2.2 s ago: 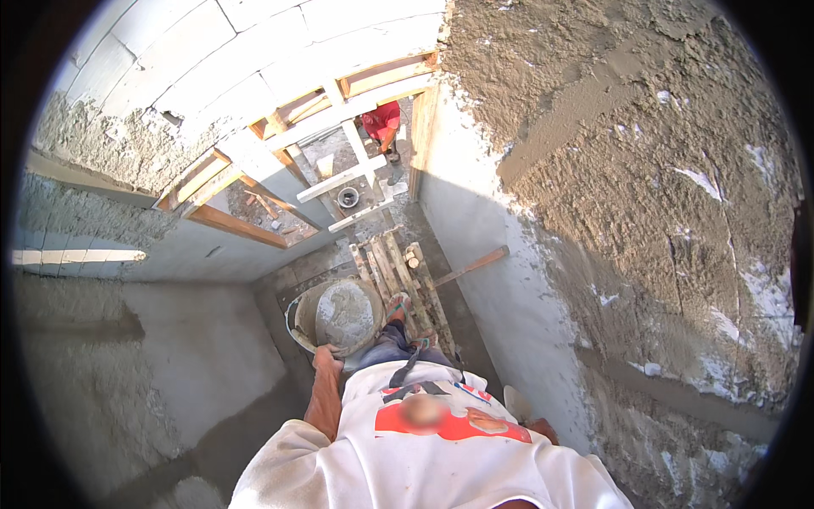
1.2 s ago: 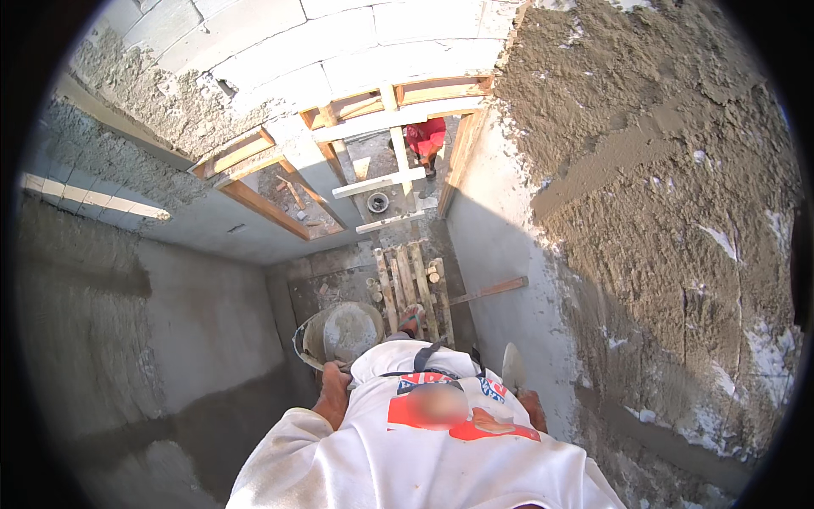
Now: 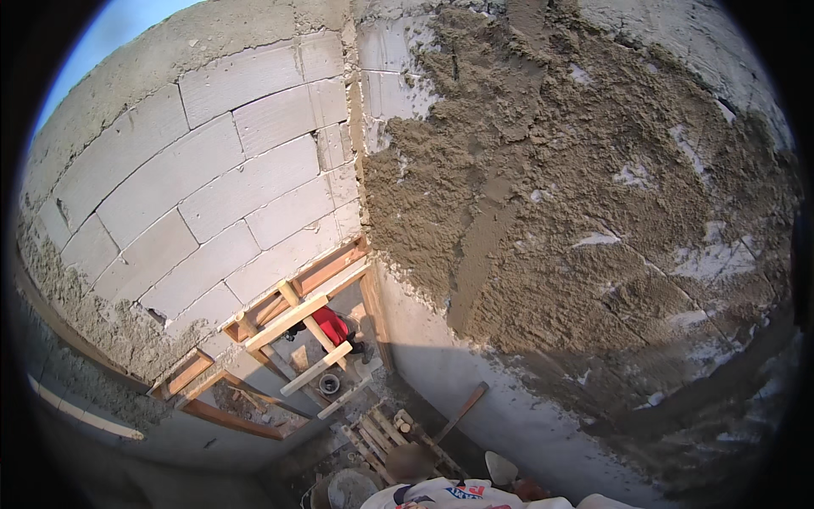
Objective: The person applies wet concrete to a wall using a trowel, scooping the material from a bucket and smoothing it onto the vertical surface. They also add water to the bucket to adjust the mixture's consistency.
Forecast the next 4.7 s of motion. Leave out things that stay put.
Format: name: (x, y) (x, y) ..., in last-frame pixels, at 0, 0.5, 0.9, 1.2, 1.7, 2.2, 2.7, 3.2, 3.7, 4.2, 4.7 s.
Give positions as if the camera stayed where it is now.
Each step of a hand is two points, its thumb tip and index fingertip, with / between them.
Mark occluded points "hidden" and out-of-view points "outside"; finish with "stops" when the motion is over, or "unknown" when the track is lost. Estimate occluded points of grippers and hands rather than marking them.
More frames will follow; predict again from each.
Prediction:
mortar bucket with wire handle: (346, 491) (345, 490) (348, 498) (354, 492) (354, 497) (353, 498) (351, 497) (348, 493) (375, 467) (425, 449) (380, 417)
pointed trowel with wooden handle: (502, 471) (501, 469) (507, 476) (509, 465) (508, 466) (505, 462) (506, 469) (513, 469) (448, 457) (445, 456) (400, 410)
left hand: (361, 477)/(365, 478) (362, 472)/(363, 472) (366, 495)/(364, 493) outside outside outside outside outside (358, 496)/(351, 492) (394, 469)/(389, 461) (359, 441)/(353, 434)
right hand: (511, 491)/(513, 488) (506, 486)/(509, 483) (505, 478)/(507, 475) (514, 491)/(516, 488) (520, 495)/(522, 492) (520, 493)/(522, 490) (513, 498)/(516, 495) (514, 494)/(520, 491) (472, 471)/(479, 466) (467, 463)/(470, 458) (422, 422)/(431, 421)

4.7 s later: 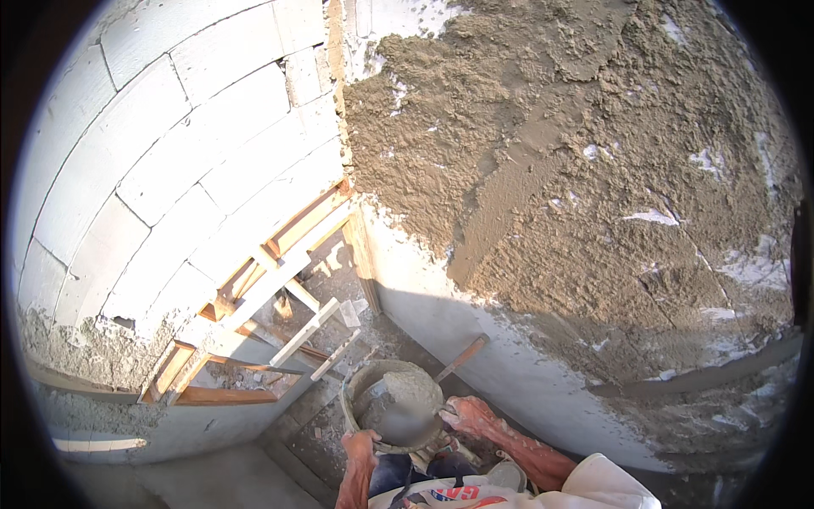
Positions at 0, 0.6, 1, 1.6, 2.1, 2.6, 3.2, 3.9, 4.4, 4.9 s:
mortar bucket with wire handle: (393, 406) (306, 403) (317, 427) (352, 394) (340, 405) (319, 427) (329, 394) (334, 392) (318, 415) (332, 394)
pointed trowel with wooden handle: (417, 400) (234, 219) (371, 183) (375, 392) (339, 372) (263, 103) (368, 356) (334, 358) (256, 77) (364, 322)
left hand: (374, 436)/(366, 428) (307, 448)/(300, 444) (306, 448)/(300, 444) (340, 426)/(332, 415) (330, 436)/(321, 432) (319, 458)/(314, 457) (321, 428)/(313, 422) (322, 424)/(313, 418) (318, 445)/(315, 447) (324, 426)/(317, 421)
right hand: (444, 414)/(451, 408) (270, 213)/(278, 221) (392, 200)/(401, 215) (400, 396)/(401, 388) (367, 382)/(370, 369) (300, 113)/(306, 122) (393, 363)/(398, 355) (363, 369)/(366, 357) (300, 80)/(305, 91) (391, 330)/(398, 327)

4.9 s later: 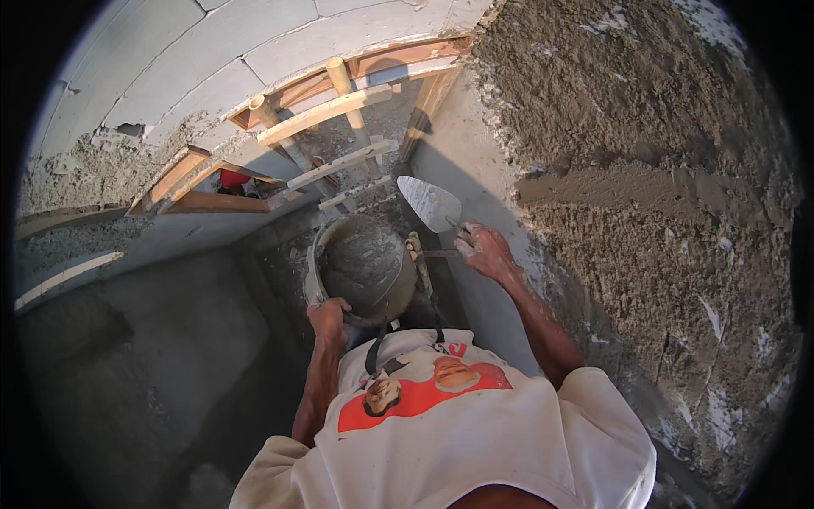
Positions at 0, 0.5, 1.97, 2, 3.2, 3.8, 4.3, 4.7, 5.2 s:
mortar bucket with wire handle: (362, 270) (386, 260) (389, 272) (392, 271) hidden (380, 267) (380, 268) (350, 275) (334, 284)
pointed trowel with wooden handle: (435, 207) (390, 249) (407, 258) (406, 258) hidden (424, 244) (392, 256) (346, 150) hidden
left hand: (344, 305)/(335, 296) (360, 296)/(353, 279) (365, 307)/(357, 288) (368, 306)/(359, 287) (334, 307)/(327, 298) (354, 305)/(346, 287) (359, 307)/(350, 292) (338, 314)/(331, 307) (326, 319)/(315, 310)
right hand: (464, 232)/(470, 230) (415, 273)/(425, 265) (431, 280)/(434, 268) (429, 282)/(432, 270) unknown

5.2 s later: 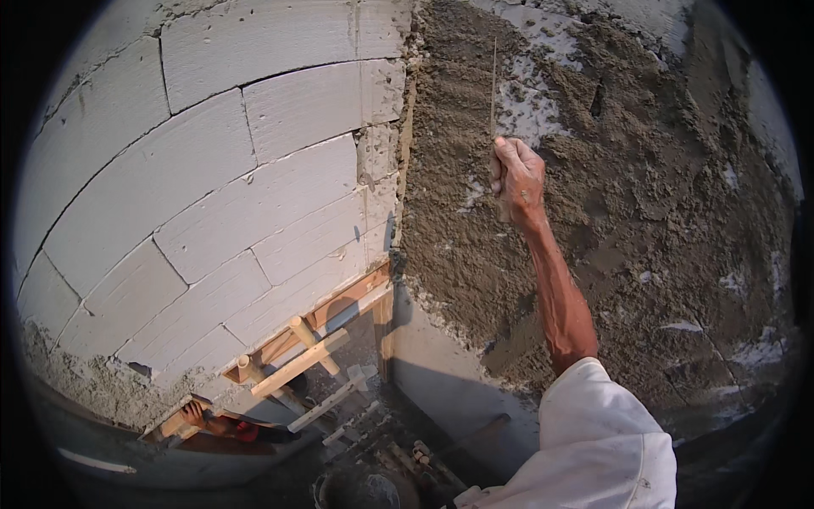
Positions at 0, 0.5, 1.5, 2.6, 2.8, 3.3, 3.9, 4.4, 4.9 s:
mortar bucket with wire handle: (366, 492) (400, 475) (375, 489) (415, 464) (405, 467) (376, 480) (399, 478) (419, 462) hidden
pointed trowel with wooden handle: (493, 108) (435, 453) (424, 291) (419, 462) (416, 451) (520, 118) (436, 450) (420, 461) (358, 348)
left hand: outside (387, 502)/(377, 494) outside/(350, 504) (397, 489)/(389, 476) (387, 494)/(379, 486) outside (386, 501)/(377, 489) (397, 489)/(389, 475) (361, 502)/(360, 504)
right hand: (508, 149)/(506, 166) (457, 467)/(456, 457) (487, 307)/(484, 315) (445, 476)/(449, 468) (451, 461)/(457, 450) (548, 165)/(545, 182) (460, 469)/(461, 458) (447, 476)/(454, 467) (448, 362)/(447, 357)

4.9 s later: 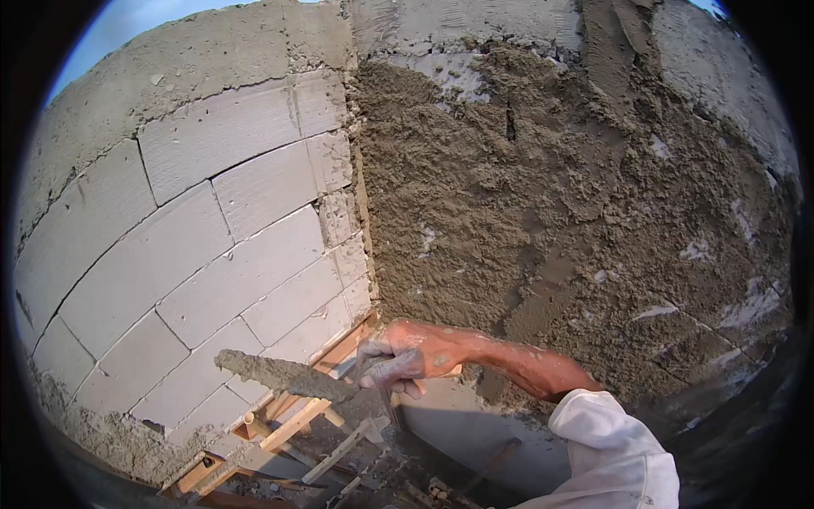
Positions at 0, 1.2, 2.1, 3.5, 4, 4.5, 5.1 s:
mortar bucket with wire handle: hidden (396, 502) (400, 501) outside outside outside outside
pointed trowel with wooden handle: (305, 380) (471, 486) outside (398, 500) (316, 504) (236, 440) outside
right hand: (377, 384)/(382, 381) outside/(496, 500) outside (431, 506)/(436, 494) (351, 503)/(347, 491) (247, 427)/(255, 425) (399, 507)/(390, 503)

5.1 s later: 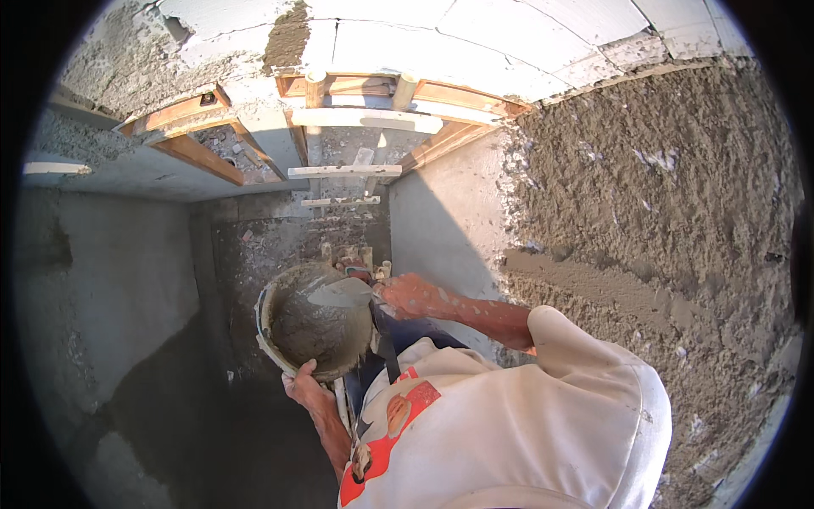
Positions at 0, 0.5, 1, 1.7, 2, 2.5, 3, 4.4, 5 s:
mortar bucket with wire handle: (314, 322) (322, 331) (317, 360) (297, 338) (296, 351) (304, 325) (299, 322) (301, 315) (309, 317)
pointed trowel with wooden handle: (346, 294) (347, 315) (341, 334) (299, 312) (286, 79) (325, 235) (319, 310) (322, 227) (323, 312)
left hand: (312, 362)/(296, 353) (301, 361)/(286, 349) (294, 371)/(279, 370) (292, 379)/(274, 374) (298, 387)/(277, 381) (299, 356)/(285, 354) (284, 336)/(267, 341) (297, 347)/(281, 340) (290, 330)/(268, 339)
right hand: (392, 304)/(385, 290) (375, 311)/(376, 305) (371, 334)/(373, 328) (345, 308)/(342, 285) (332, 63)/(346, 73) (377, 236)/(373, 226) (358, 317)/(350, 304) (374, 230)/(370, 209) (357, 318)/(352, 303)

